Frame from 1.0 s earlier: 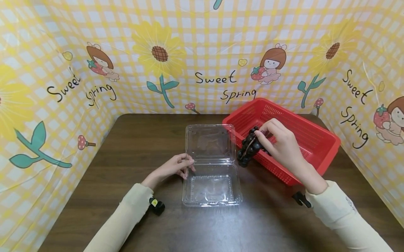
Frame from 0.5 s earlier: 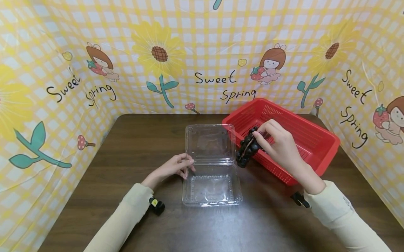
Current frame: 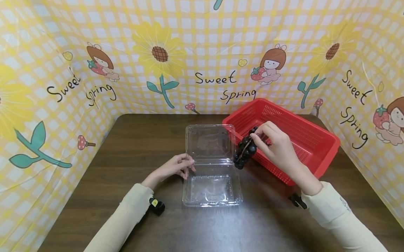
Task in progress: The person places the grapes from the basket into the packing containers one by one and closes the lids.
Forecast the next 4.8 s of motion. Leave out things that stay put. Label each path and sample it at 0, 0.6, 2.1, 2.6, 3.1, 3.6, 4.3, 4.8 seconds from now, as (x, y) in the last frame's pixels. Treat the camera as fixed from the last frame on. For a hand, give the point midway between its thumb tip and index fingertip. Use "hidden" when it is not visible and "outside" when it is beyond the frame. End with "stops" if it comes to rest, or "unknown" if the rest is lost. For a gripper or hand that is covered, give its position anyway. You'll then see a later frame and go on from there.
bunch of dark grapes: (246, 149) (242, 152) (235, 157) (233, 159) (231, 161) (230, 162) (227, 163) (226, 165)
right hand: (246, 137) (243, 139) (236, 143) (234, 145) (232, 147) (231, 148) (229, 149) (227, 150)

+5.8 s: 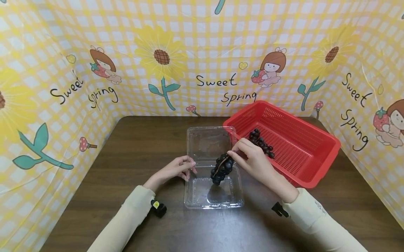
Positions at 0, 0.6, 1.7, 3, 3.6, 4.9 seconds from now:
bunch of dark grapes: (222, 169) (218, 170) (213, 172) (208, 175) (204, 176) (201, 181)
right hand: (223, 154) (220, 155) (215, 159) (210, 162) (207, 163) (205, 165)

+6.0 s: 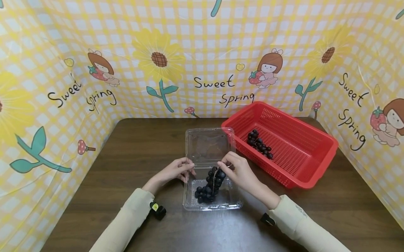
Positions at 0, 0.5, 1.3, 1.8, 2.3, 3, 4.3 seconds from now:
bunch of dark grapes: (211, 186) (210, 187) (208, 191) (208, 192) (209, 193) (211, 195) (212, 196)
right hand: (213, 165) (214, 165) (213, 170) (212, 172) (213, 173) (215, 176) (215, 181)

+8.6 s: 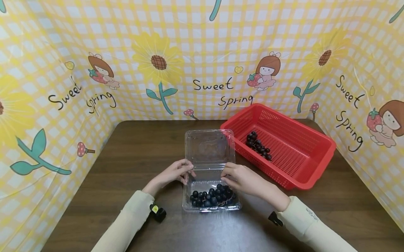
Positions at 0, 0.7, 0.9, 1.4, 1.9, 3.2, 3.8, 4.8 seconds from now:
right hand: (214, 179) (215, 178) (215, 178) (215, 175) (217, 172) (222, 167) (225, 165) (230, 161)

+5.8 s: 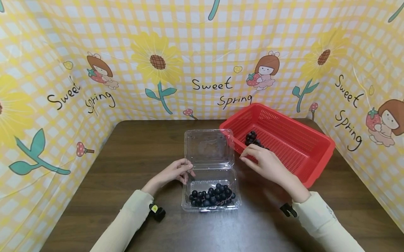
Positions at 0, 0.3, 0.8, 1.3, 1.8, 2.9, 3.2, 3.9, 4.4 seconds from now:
right hand: (233, 160) (234, 159) (237, 159) (239, 158) (242, 155) (250, 151) (252, 149) (254, 148) (255, 148)

